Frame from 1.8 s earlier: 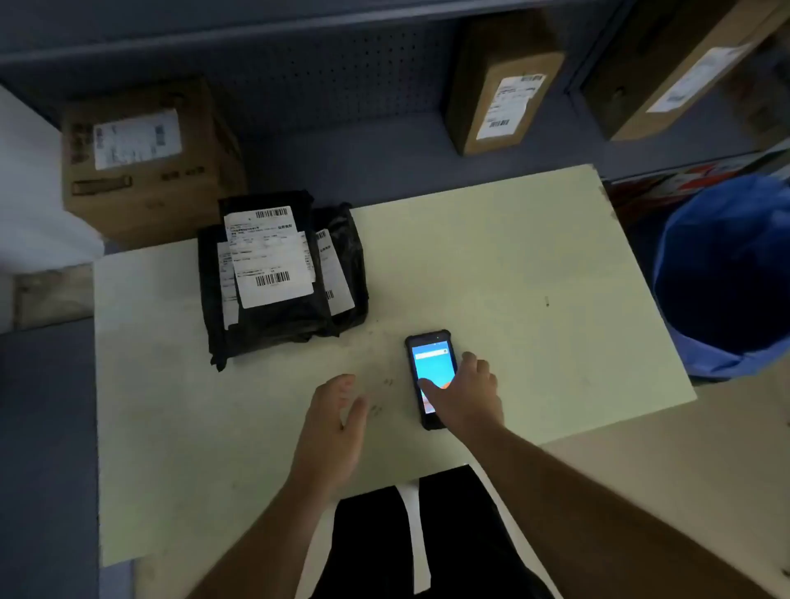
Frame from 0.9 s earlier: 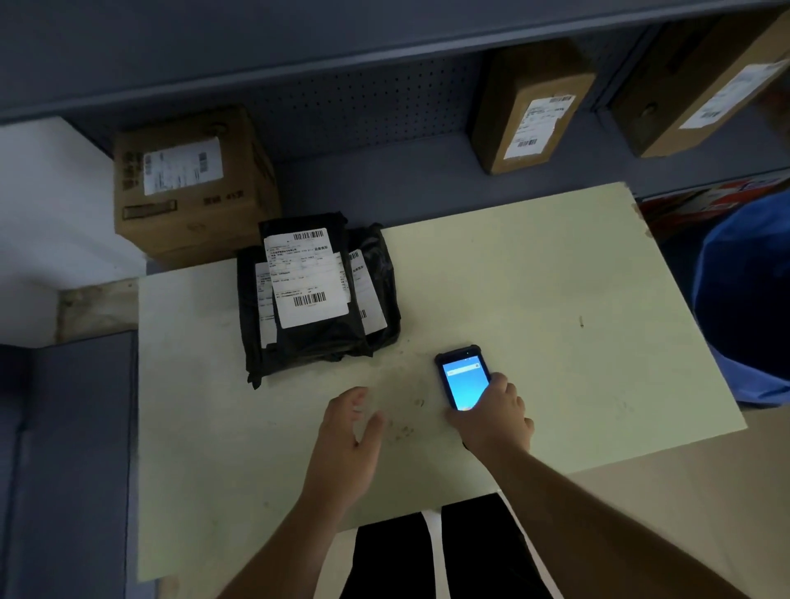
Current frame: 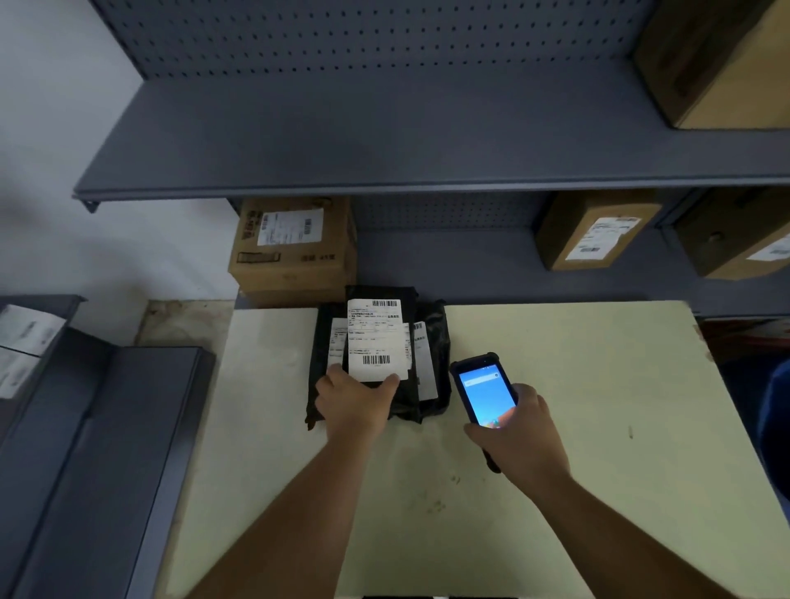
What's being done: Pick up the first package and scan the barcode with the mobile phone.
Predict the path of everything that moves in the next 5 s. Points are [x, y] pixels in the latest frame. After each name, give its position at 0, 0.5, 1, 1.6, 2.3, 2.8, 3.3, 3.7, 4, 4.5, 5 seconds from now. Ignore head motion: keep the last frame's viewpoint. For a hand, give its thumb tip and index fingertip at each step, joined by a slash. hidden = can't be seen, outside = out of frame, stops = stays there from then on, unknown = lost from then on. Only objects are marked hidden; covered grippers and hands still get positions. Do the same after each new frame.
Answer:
black mobile phone: [491, 408] [501, 400] [516, 403] [528, 401] [521, 403] [506, 411] [501, 414] [529, 406] [583, 403] [667, 395] [696, 394]
black mailer bag with white label: [379, 347] [382, 345] [393, 341] [405, 341] [407, 298] [408, 300] [402, 304] [433, 313] [495, 322] [582, 334] [600, 343]
left hand: [396, 377]/[335, 368] [407, 387]/[352, 383] [415, 389]/[361, 373] [408, 387]/[393, 382] [417, 375]/[393, 347] [419, 379]/[394, 348] [410, 383]/[389, 353] [438, 385]/[419, 358] [498, 388]/[483, 374] [583, 393]/[575, 388] [594, 401]/[588, 400]
right hand: [472, 430]/[502, 392] [483, 424]/[510, 386] [494, 425]/[523, 386] [509, 424]/[536, 383] [502, 430]/[530, 395] [482, 440]/[514, 406] [480, 443]/[510, 404] [507, 429]/[536, 396] [561, 426]/[589, 399] [641, 411]/[666, 391] [674, 411]/[692, 390]

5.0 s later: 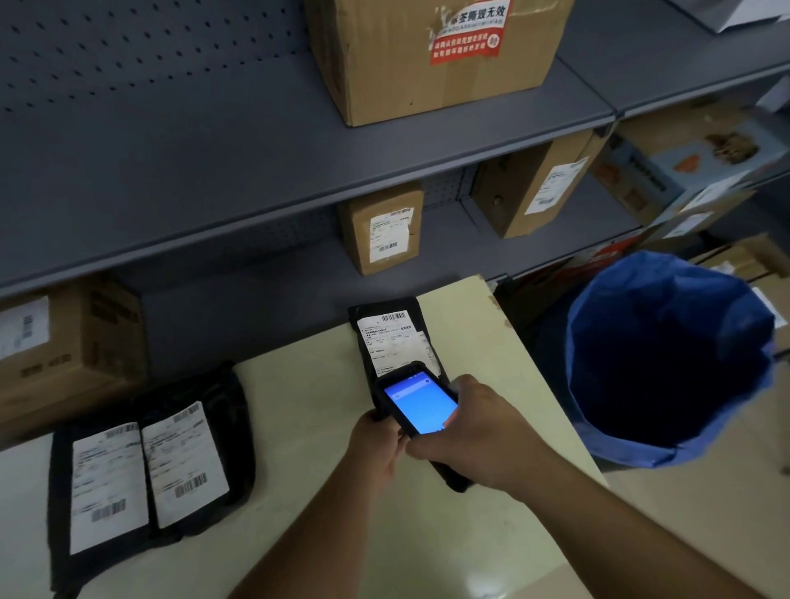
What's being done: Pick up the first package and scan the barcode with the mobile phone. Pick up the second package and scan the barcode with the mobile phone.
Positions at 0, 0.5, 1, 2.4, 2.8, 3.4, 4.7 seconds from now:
black mobile phone: [432, 420] [443, 420] [388, 443] [140, 546] [152, 533] [161, 529] outside
black mailer bag with white label: [102, 492] [102, 492] [102, 492] [101, 491] [102, 489] [99, 488] [13, 467]
left hand: [404, 419]/[405, 415] [413, 417]/[411, 424] [366, 435]/[370, 436] [115, 531]/[77, 540] [136, 524]/[93, 542] [122, 532]/[79, 542] [74, 534]/[51, 502]
right hand: [412, 450]/[439, 408] [426, 450]/[450, 402] [367, 478]/[397, 428] [108, 592]/[163, 513] [120, 579]/[174, 506] [130, 576]/[183, 503] outside/[125, 587]

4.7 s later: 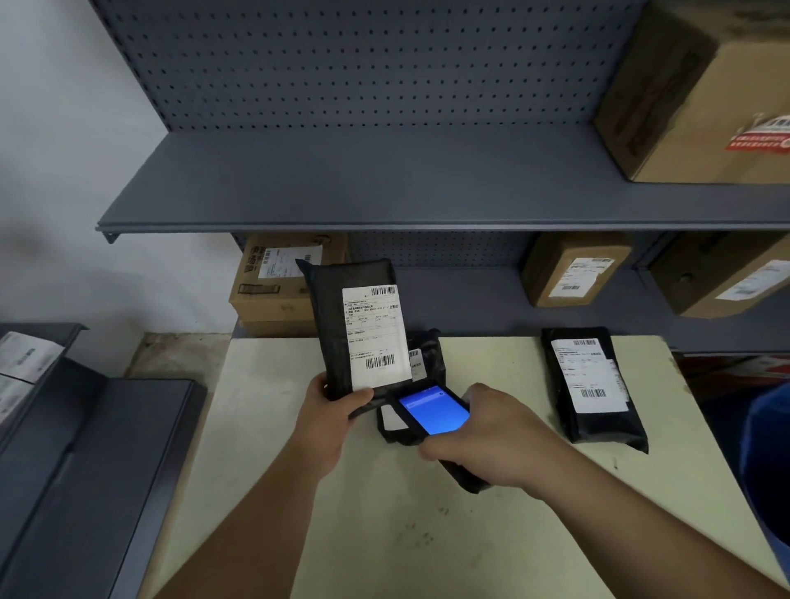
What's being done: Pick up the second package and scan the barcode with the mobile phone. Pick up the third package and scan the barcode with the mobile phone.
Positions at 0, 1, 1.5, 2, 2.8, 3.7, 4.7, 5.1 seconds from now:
black mobile phone: [447, 429] [460, 425] [503, 426] [573, 427] [631, 434] [563, 428] [504, 434] [521, 436]
black mailer bag with white label: [362, 335] [378, 333] [421, 346] [489, 362] [524, 377] [521, 383] stops
left hand: [369, 395]/[349, 371] [381, 392]/[358, 367] [425, 396]/[407, 377] [494, 404]/[488, 396] [536, 412]/[529, 413] [487, 410]/[458, 390] [434, 412]/[383, 422] [436, 417]/[383, 421]
right hand: [423, 447]/[457, 425] [436, 438]/[473, 424] [482, 441]/[515, 426] [555, 440]/[588, 430] [613, 443]/[639, 437] [546, 442]/[572, 430] [487, 449]/[514, 435] [505, 449]/[533, 437]

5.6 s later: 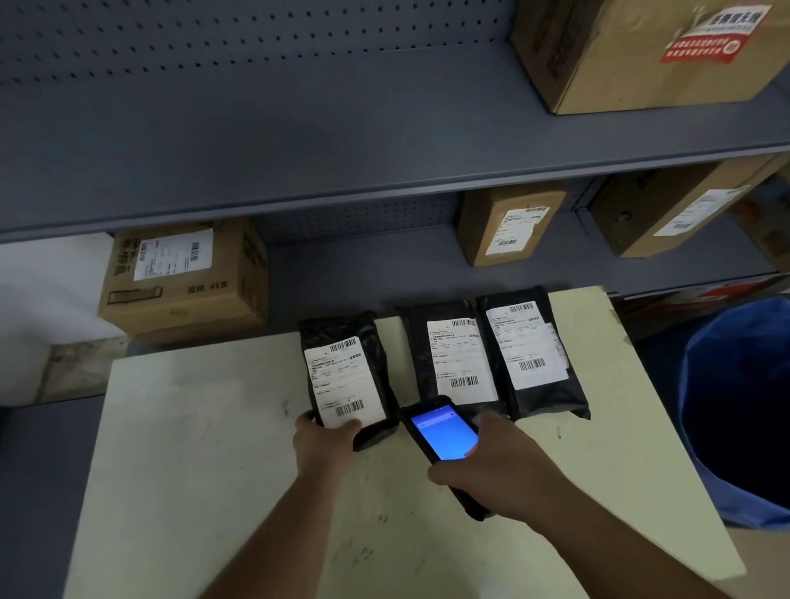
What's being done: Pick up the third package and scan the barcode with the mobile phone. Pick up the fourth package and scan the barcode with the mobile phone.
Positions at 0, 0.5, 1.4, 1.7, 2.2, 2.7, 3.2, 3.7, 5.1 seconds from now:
black mobile phone: [453, 451] [431, 464] [314, 507] [305, 515] [329, 499] [436, 468] [516, 449] [575, 439] [550, 462]
black mailer bag with white label: [347, 380] [342, 382] [258, 376] [253, 382] [269, 377] [365, 357] [439, 348] [490, 343] [500, 357]
left hand: [358, 423]/[321, 416] [346, 435]/[333, 419] [263, 445]/[237, 428] [256, 454]/[232, 435] [276, 449]/[253, 430] [373, 428]/[349, 406] [453, 413]/[425, 390] [502, 404]/[485, 390] [480, 419]/[489, 406]
right hand: [436, 475]/[467, 448] [408, 487]/[447, 455] [278, 547]/[332, 497] [267, 558]/[322, 504] [299, 540]/[346, 489] [412, 498]/[450, 460] [492, 472]/[527, 443] [558, 464]/[581, 434] [531, 485]/[558, 455]

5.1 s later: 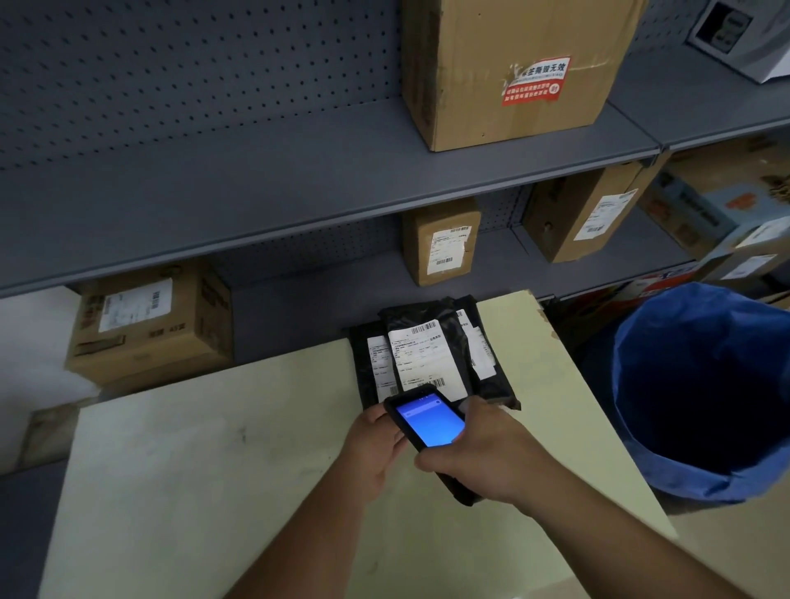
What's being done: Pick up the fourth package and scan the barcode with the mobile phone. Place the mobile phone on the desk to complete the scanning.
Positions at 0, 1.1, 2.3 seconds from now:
black mobile phone: [441, 437] [354, 504] [367, 552]
left hand: [404, 416]/[413, 404] [294, 500]/[286, 472] [304, 533]/[290, 503]
right hand: [421, 457]/[452, 432] [330, 523]/[370, 497] [339, 572]/[391, 531]

